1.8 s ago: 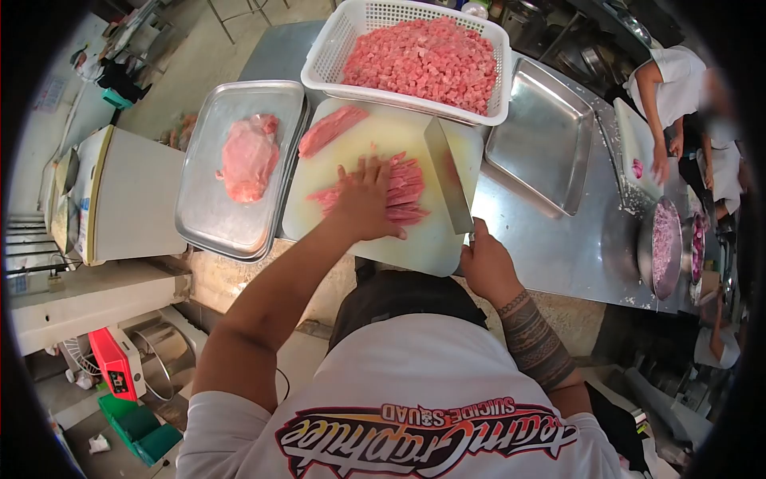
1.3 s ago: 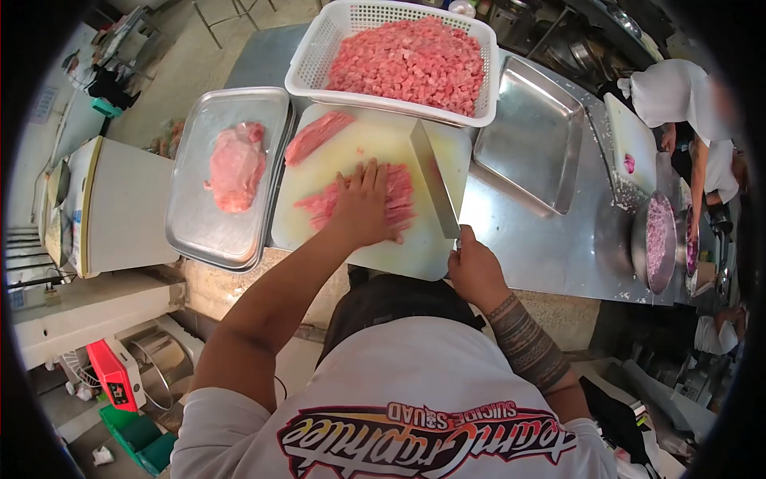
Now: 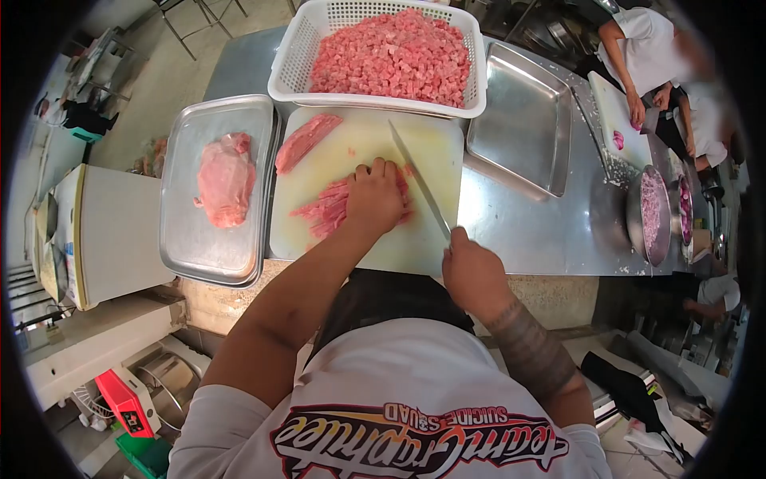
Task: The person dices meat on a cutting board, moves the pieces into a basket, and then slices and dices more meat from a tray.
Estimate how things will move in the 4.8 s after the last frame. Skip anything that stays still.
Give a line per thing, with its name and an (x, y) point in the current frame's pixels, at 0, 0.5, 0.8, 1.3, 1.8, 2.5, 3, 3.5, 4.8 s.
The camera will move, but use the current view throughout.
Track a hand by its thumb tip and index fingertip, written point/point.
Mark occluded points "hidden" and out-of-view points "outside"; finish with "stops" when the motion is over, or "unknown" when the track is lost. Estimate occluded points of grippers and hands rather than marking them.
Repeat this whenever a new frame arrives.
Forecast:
large kitchen knife: (423, 187) (420, 181) (413, 206) (403, 193) (390, 175) (409, 185) (405, 184) stops
left hand: (403, 196)/(388, 169) (385, 187)/(377, 166) (389, 196)/(380, 166) (385, 191)/(380, 172) (386, 195)/(376, 174) (382, 239)/(354, 172) (382, 222)/(336, 177) (392, 234)/(355, 181) (407, 198)/(370, 172)
right hand: (450, 254)/(457, 248) (445, 246)/(451, 239) (440, 271)/(448, 264) (435, 267)/(439, 251) (414, 246)/(420, 224) (449, 243)/(452, 232) (440, 241)/(447, 224) (436, 239)/(443, 223) (432, 236)/(429, 220)

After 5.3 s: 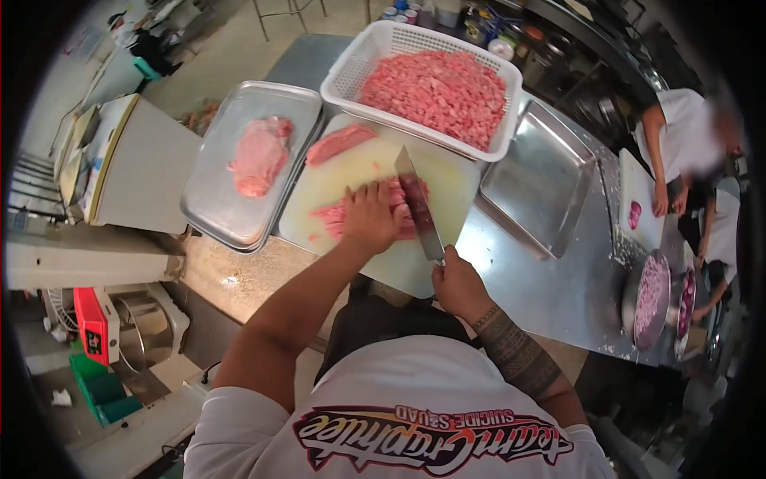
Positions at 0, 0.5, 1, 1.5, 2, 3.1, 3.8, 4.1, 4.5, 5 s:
large kitchen knife: (420, 208) (420, 225) (412, 195) (397, 182) (408, 207) (407, 208) (392, 189) (402, 198) (388, 186) (384, 191)
left hand: (400, 207)/(380, 180) (389, 202)/(390, 183) (391, 205)/(389, 183) (395, 203)/(387, 187) (376, 186)/(372, 184) (385, 203)/(382, 186) (379, 203)/(382, 187) stops
right hand: (437, 268)/(446, 260) (441, 293)/(450, 286) (429, 261)/(437, 248) (412, 243)/(421, 221) (425, 272)/(431, 261) (422, 272)/(431, 256) (406, 251)/(415, 242) (424, 272)/(433, 259) (405, 246)/(414, 236) (402, 249)/(408, 240)

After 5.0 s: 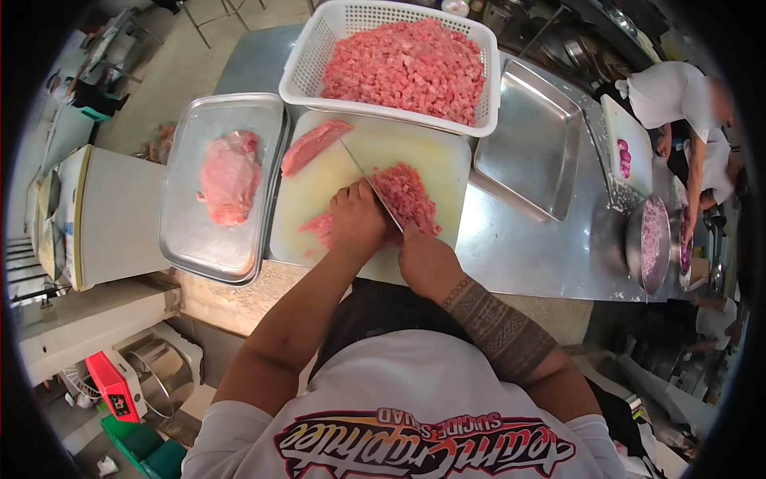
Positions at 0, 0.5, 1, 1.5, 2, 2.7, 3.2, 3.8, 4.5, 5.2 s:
large kitchen knife: (375, 190) (398, 202) (397, 218) (376, 191) (367, 189) (363, 193) (366, 204) (406, 193) (399, 197) (384, 183)
bunch of raw meat strips: (349, 222) (352, 225) (355, 226) (351, 226) (350, 228) (348, 230) (347, 230) (358, 227) (375, 210) (368, 208)
left hand: (370, 202)/(364, 184) (364, 204)/(360, 184) (364, 205)/(363, 186) (364, 205)/(361, 189) (364, 204)/(359, 193) (354, 208)/(352, 193) (353, 211)/(351, 199) (379, 249)/(353, 195) (398, 225)/(374, 178) (374, 195)/(374, 180)
right hand: (408, 249)/(411, 237) (428, 265)/(437, 248) (438, 293)/(445, 279) (409, 256)/(412, 245) (399, 251)/(404, 237) (394, 251)/(401, 238) (401, 270)/(404, 254) (418, 254)/(436, 248) (417, 262)/(431, 254) (405, 252)/(416, 237)

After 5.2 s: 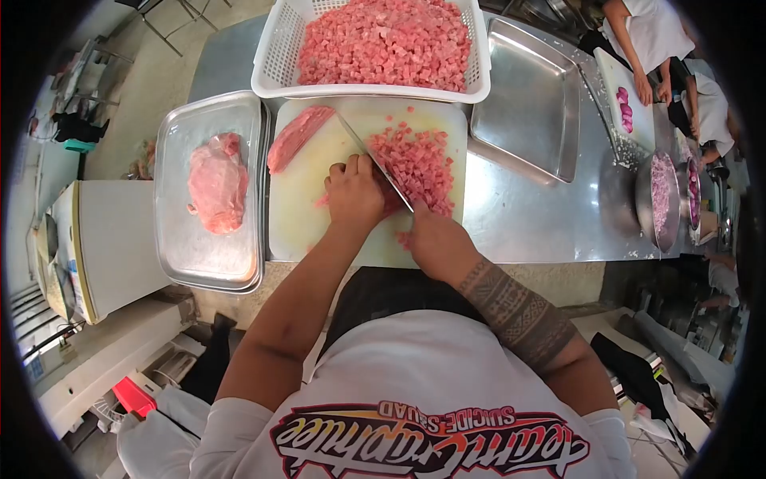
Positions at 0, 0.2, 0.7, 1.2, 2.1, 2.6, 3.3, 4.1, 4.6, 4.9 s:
large kitchen knife: (377, 165) (381, 161) (373, 161) (383, 190) (369, 171) (370, 190) (374, 201) (353, 189) (373, 216) (350, 186)
bunch of raw meat strips: (365, 193) (366, 194) (361, 195) (363, 201) (362, 203) (360, 207) (361, 209) (355, 213) stops
left hand: (369, 178)/(366, 163) (367, 178)/(364, 164) (363, 175)/(361, 162) (358, 181)/(355, 166) (354, 181)/(351, 169) (352, 188)/(349, 176) (346, 189)/(343, 181) (343, 194)/(340, 184) stops
right hand: (410, 235)/(420, 218) (414, 232)/(424, 211) (408, 220)/(418, 211) (430, 262)/(433, 238) (411, 224)/(416, 209) (419, 258)/(425, 242) (430, 273)/(430, 256) (401, 251)/(405, 238) (431, 287)/(430, 264) (399, 242)/(402, 228)

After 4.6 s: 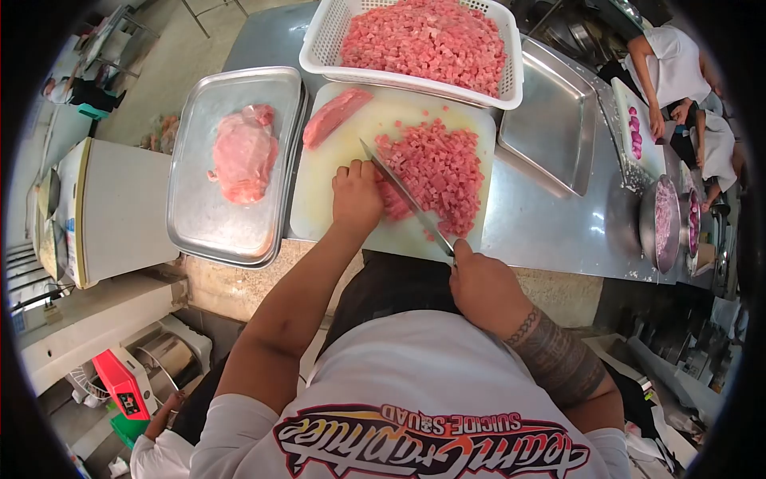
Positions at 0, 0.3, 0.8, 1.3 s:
large kitchen knife: (408, 198) (385, 169) (381, 173) (377, 176)
right hand: (459, 272)/(459, 250) (428, 229)/(431, 216) (423, 239)/(426, 225) (417, 243)/(423, 229)

